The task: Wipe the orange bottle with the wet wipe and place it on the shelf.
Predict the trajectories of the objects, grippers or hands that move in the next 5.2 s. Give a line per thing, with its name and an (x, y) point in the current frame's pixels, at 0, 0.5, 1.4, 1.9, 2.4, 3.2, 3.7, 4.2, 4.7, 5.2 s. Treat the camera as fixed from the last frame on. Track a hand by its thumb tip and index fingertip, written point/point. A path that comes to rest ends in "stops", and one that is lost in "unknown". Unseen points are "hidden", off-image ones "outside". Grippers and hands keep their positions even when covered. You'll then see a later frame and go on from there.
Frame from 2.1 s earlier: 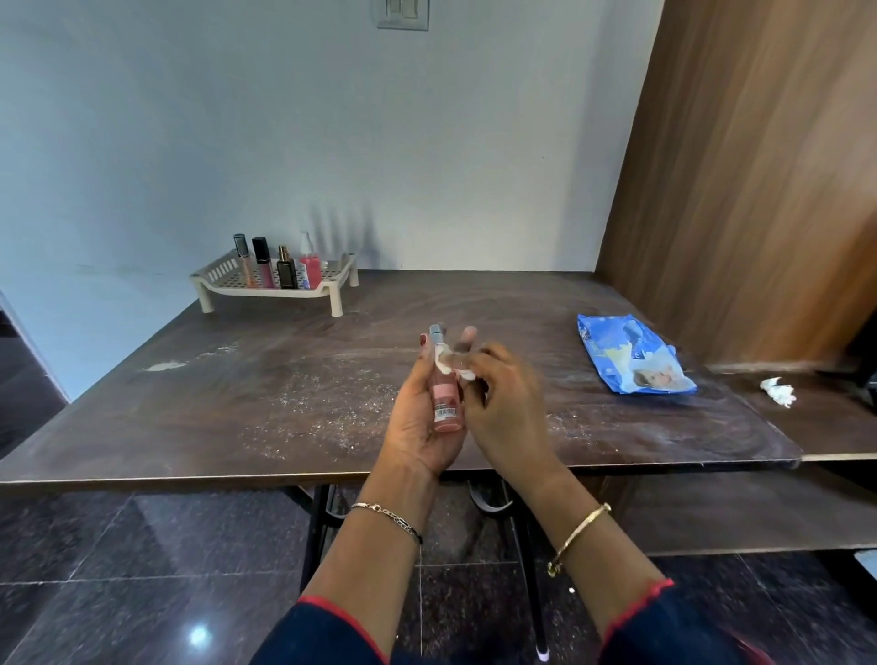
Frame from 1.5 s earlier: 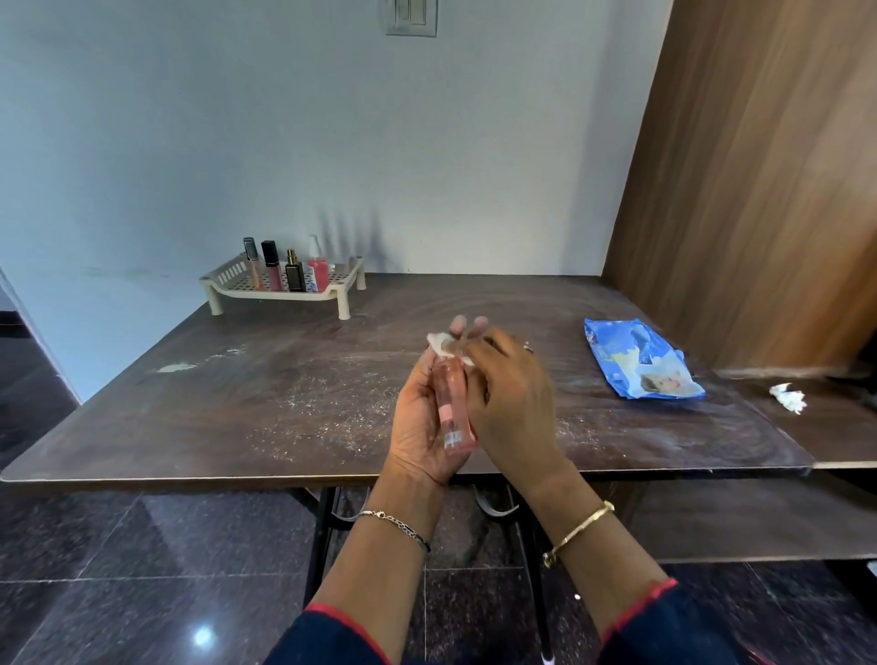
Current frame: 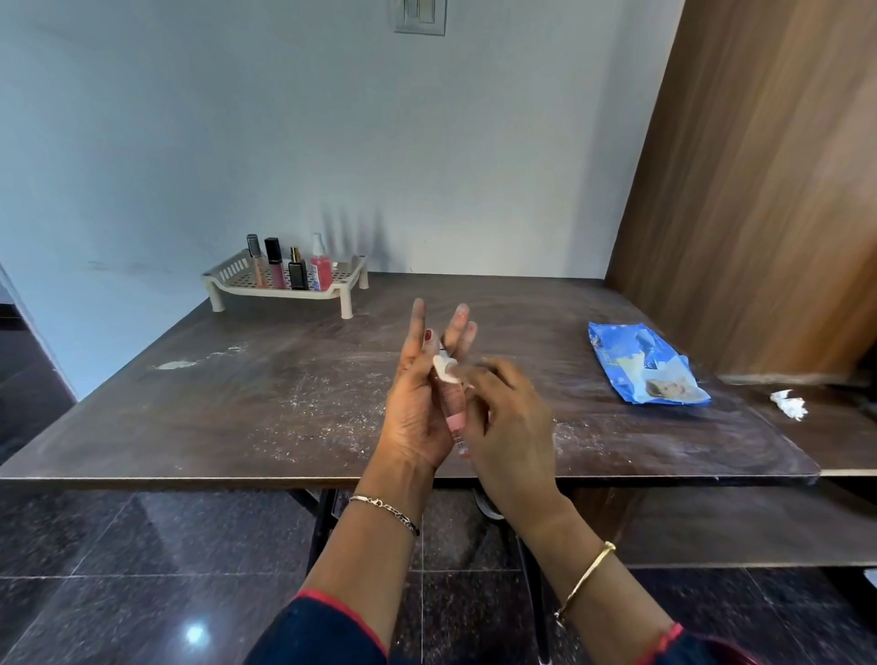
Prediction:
orange spray bottle: (451, 400) (475, 347) (470, 378) (477, 378) (466, 364) (446, 348) (415, 345) (401, 377) (373, 355) (377, 364)
white wet wipe: (447, 369) (500, 351) (466, 352) (470, 346) (494, 351) (448, 316) (419, 308) (398, 324) (372, 385) (376, 407)
left hand: (446, 339)/(435, 300) (488, 360)/(504, 342) (506, 395)/(483, 372) (509, 413)/(490, 402) (499, 399)/(484, 388) (447, 356)/(431, 328) (417, 362)/(402, 327) (399, 369)/(417, 377) (373, 359)/(393, 348) (370, 368)/(391, 359)
right hand: (474, 388)/(450, 366) (484, 370)/(490, 341) (499, 376)/(476, 350) (478, 358)/(470, 342) (484, 350)/(474, 337) (462, 334)/(452, 320) (441, 340)/(421, 318) (437, 342)/(401, 322) (396, 400)/(377, 385) (401, 426)/(382, 405)

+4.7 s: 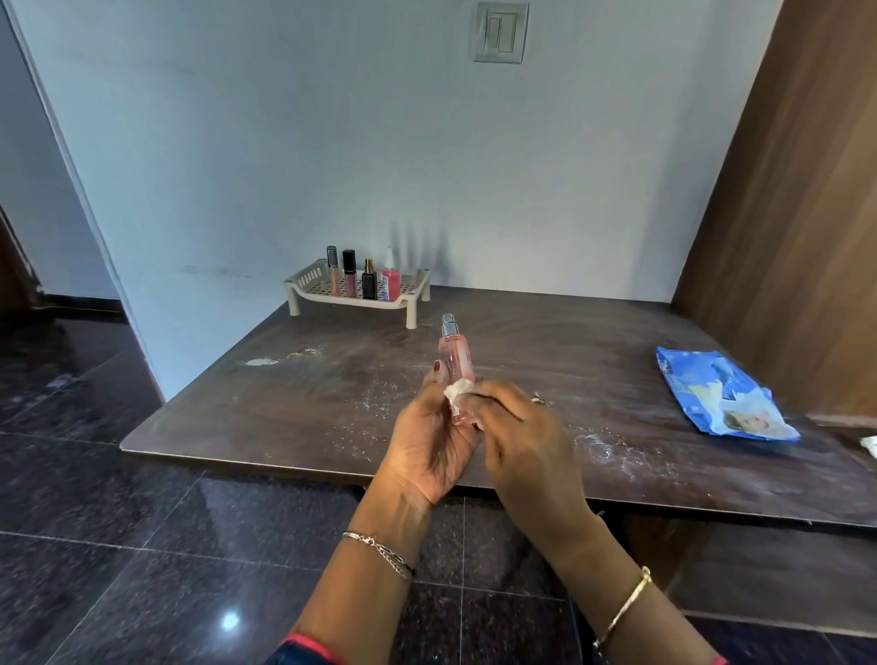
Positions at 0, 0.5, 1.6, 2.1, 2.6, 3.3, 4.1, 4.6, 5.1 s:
orange spray bottle: (456, 365) (458, 374) (440, 386) (451, 371) (462, 369) (374, 337) (307, 266) (317, 272) (315, 267)
white wet wipe: (459, 394) (461, 414) (494, 397) (494, 399) (513, 381) (426, 363) (427, 289) (427, 294) (418, 293)
left hand: (457, 370)/(475, 360) (453, 377)/(471, 370) (413, 358)/(449, 360) (456, 366)/(451, 349) (476, 370)/(465, 352) (383, 330)/(370, 324) (315, 261)/(300, 253) (322, 272)/(310, 266) (327, 265)/(292, 242)
right hand: (483, 410)/(462, 394) (486, 435)/(466, 413) (499, 405)/(500, 387) (487, 405)/(497, 392) (507, 392)/(519, 386) (440, 367)/(428, 356) (424, 288)/(415, 279) (422, 293)/(416, 287) (414, 291)/(418, 278)

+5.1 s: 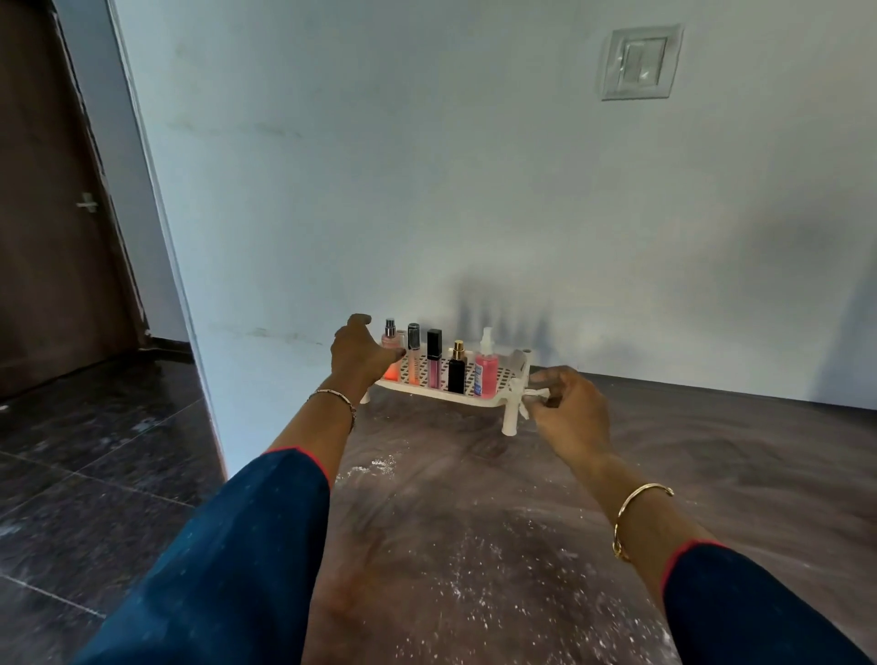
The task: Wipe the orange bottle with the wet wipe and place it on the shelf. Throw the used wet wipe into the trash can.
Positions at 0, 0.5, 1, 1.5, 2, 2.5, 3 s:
white wet wipe: (529, 398) (694, 465) hidden hidden hidden outside outside
left hand: (408, 352)/(368, 320) (706, 458)/(697, 442) unknown
right hand: (525, 397)/(531, 379) (717, 479)/(727, 464) unknown

